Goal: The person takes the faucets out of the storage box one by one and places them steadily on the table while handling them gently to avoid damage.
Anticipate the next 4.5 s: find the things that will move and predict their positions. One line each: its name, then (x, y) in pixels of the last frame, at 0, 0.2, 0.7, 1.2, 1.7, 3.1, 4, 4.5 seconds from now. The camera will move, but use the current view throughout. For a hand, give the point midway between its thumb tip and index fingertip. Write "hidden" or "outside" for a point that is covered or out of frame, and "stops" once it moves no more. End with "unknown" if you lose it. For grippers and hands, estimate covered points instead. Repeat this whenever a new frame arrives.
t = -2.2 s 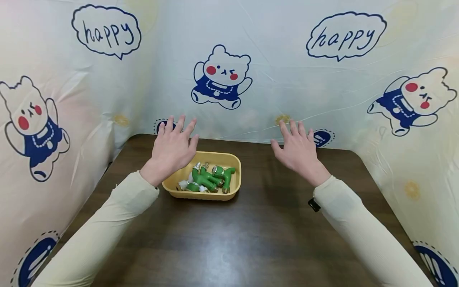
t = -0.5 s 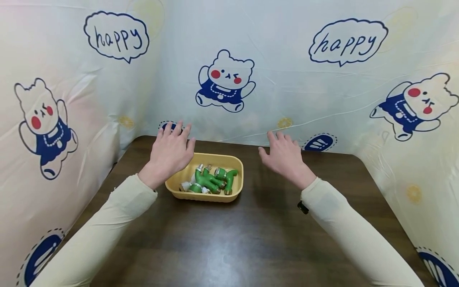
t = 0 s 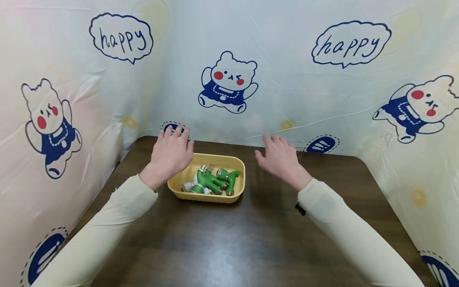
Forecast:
left hand: (183, 135) (183, 135) (179, 137) (173, 144) (170, 148) (166, 171) stops
right hand: (254, 145) (251, 146) (246, 149) (241, 155) (237, 159) (229, 168) stops

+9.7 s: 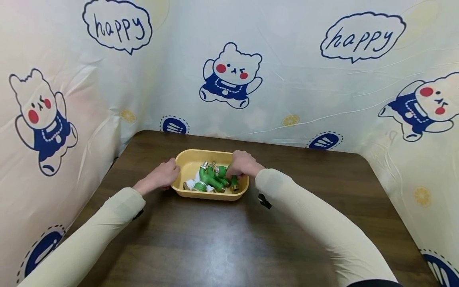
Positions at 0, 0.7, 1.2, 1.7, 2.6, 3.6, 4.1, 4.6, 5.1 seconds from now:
green faucet with metal ends: (231, 173) (233, 169) (233, 167) (235, 166) (239, 165) (245, 162) (248, 162) (252, 162) (256, 162)
right hand: (225, 176) (227, 170) (228, 168) (230, 168) (233, 166) (240, 163) (245, 163) (247, 164) (252, 165)

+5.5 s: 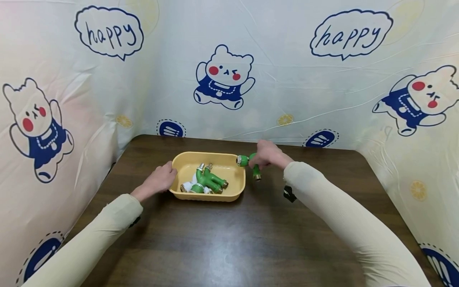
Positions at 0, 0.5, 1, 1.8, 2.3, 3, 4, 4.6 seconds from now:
green faucet with metal ends: (253, 162) (256, 162) (257, 162) (263, 163) (265, 166) (265, 169) (267, 172) (268, 172)
right hand: (250, 166) (252, 166) (253, 167) (259, 169) (261, 171) (261, 175) stops

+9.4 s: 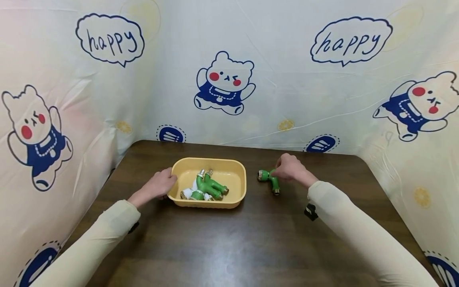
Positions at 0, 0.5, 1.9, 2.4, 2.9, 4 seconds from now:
right hand: (269, 177) (265, 177) (253, 176) (248, 175) (242, 176) (229, 175)

